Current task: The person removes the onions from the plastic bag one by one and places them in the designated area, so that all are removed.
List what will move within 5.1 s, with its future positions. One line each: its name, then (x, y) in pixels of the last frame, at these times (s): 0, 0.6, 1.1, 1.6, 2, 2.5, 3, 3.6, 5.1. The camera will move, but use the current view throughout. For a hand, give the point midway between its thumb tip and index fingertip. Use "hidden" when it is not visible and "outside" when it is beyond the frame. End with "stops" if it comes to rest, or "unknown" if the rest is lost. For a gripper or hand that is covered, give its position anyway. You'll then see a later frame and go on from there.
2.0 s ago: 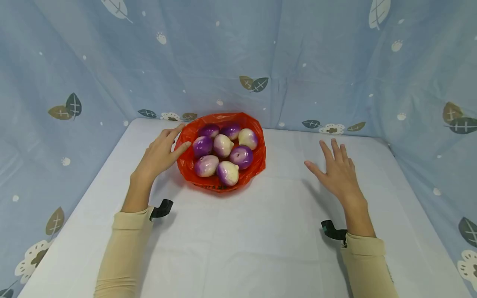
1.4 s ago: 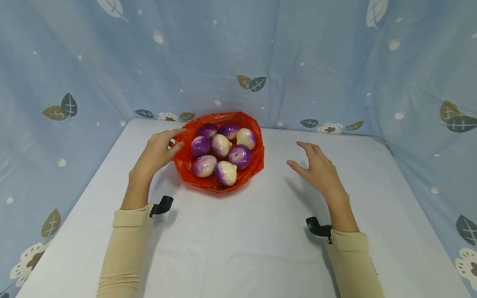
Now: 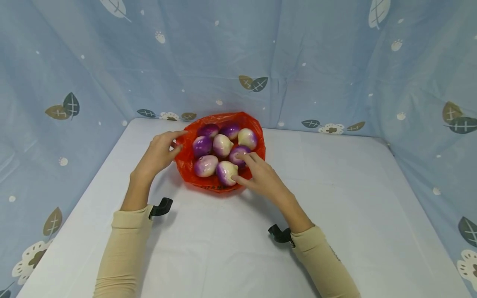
purple and white onion: (227, 173) (227, 173) (227, 173) (227, 173) (227, 172) (228, 172) (232, 167) (247, 155) (284, 145)
right hand: (232, 169) (228, 174) (226, 176) (225, 177) (225, 176) (227, 175) (232, 170) (247, 157) (285, 147)

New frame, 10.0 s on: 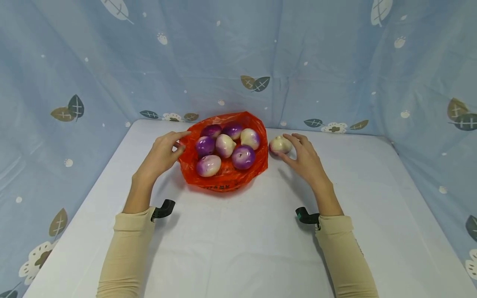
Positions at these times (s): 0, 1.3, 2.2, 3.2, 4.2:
right hand: (280, 146) (257, 150) (248, 154) (244, 158) (244, 158)

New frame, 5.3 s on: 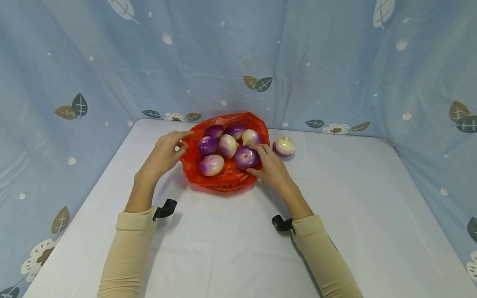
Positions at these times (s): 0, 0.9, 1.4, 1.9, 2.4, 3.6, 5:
purple and white onion: (247, 158) (252, 149) (277, 139) (300, 136) (305, 140) (311, 145) (308, 149)
right hand: (247, 159) (253, 150) (280, 141) (302, 138) (308, 141) (314, 146) (312, 150)

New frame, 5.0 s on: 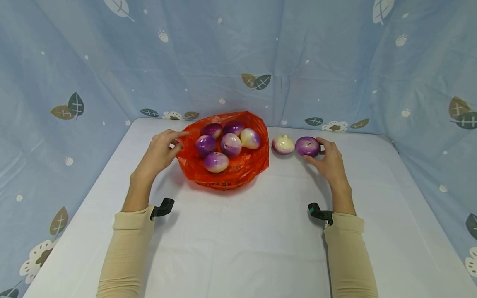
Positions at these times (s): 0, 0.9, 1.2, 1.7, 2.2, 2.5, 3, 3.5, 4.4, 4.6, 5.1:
right hand: (311, 148) (312, 149) (312, 148) (312, 148) (311, 141) (304, 139) (289, 141) (270, 142) (253, 143) (252, 143) (249, 141)

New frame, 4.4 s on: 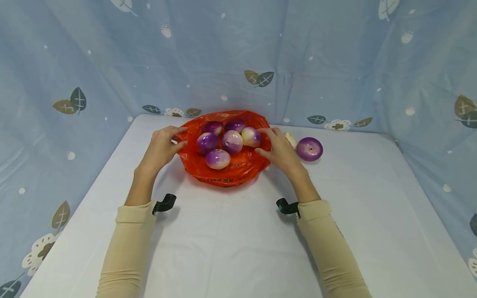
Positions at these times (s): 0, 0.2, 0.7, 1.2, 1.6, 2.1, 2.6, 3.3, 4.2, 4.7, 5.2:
right hand: (256, 140) (254, 140) (252, 138) (250, 138) (250, 139) (249, 139) (250, 139) (252, 139) (244, 143) (243, 143) (248, 141)

